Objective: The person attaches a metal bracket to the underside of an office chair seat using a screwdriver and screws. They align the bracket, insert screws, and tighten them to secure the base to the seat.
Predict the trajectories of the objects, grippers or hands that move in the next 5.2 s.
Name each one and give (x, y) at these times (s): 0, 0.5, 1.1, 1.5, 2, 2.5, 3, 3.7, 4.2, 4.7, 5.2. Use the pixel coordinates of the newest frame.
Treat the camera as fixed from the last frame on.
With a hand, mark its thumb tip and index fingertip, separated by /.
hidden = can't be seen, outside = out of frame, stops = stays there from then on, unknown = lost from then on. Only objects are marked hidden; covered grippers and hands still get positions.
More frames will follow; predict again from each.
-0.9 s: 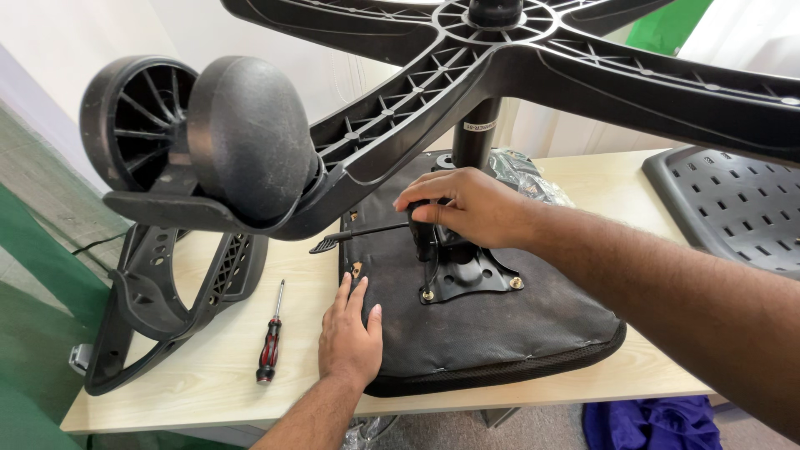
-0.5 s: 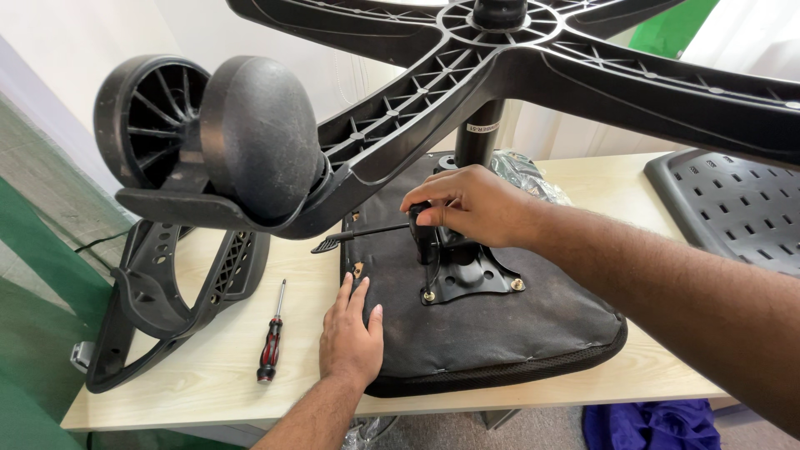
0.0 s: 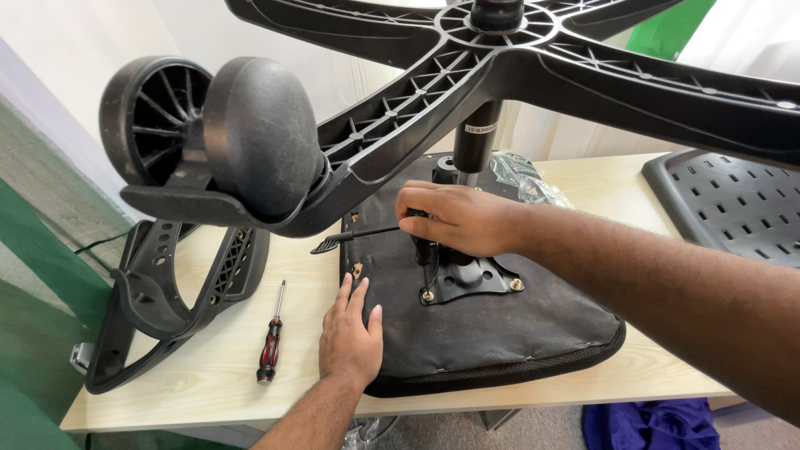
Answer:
black-handled screwdriver: (424, 247) (421, 246) (420, 248) (421, 248) (422, 247) (422, 248) (420, 249) (423, 247) (412, 250) (409, 258) (413, 248)
right hand: (403, 225)/(405, 223) (400, 236)/(397, 225) (404, 233)/(383, 225) (402, 241)/(394, 221) (407, 229)/(394, 225) (404, 222)/(387, 224) (404, 243)/(388, 217) (413, 233)/(396, 212) (402, 239)/(373, 215) (390, 265)/(376, 231) (399, 234)/(380, 218)

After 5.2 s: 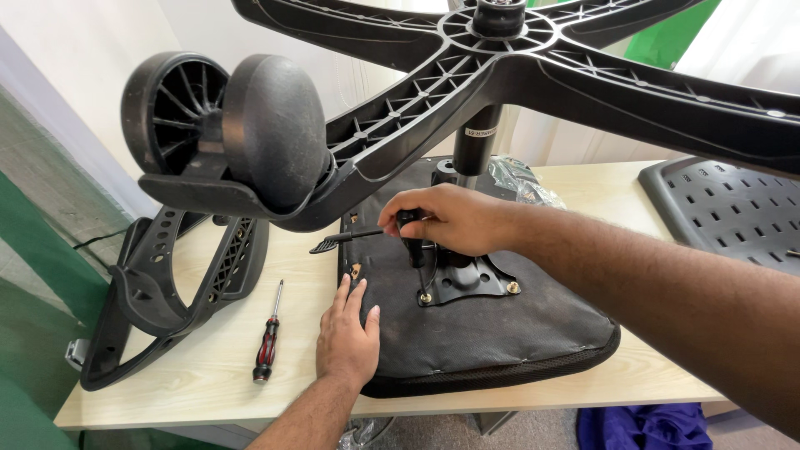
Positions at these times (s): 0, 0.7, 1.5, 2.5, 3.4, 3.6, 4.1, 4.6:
black-handled screwdriver: (414, 250) (409, 253) (422, 251) (433, 250) (427, 248) (450, 238) (540, 231) (557, 229)
right hand: (400, 236)/(381, 220) (390, 226)/(360, 207) (395, 231)/(408, 220) (425, 239)/(414, 220) (401, 236)/(433, 217) (435, 218)/(460, 211) (536, 211)/(553, 198) (562, 205)/(572, 197)

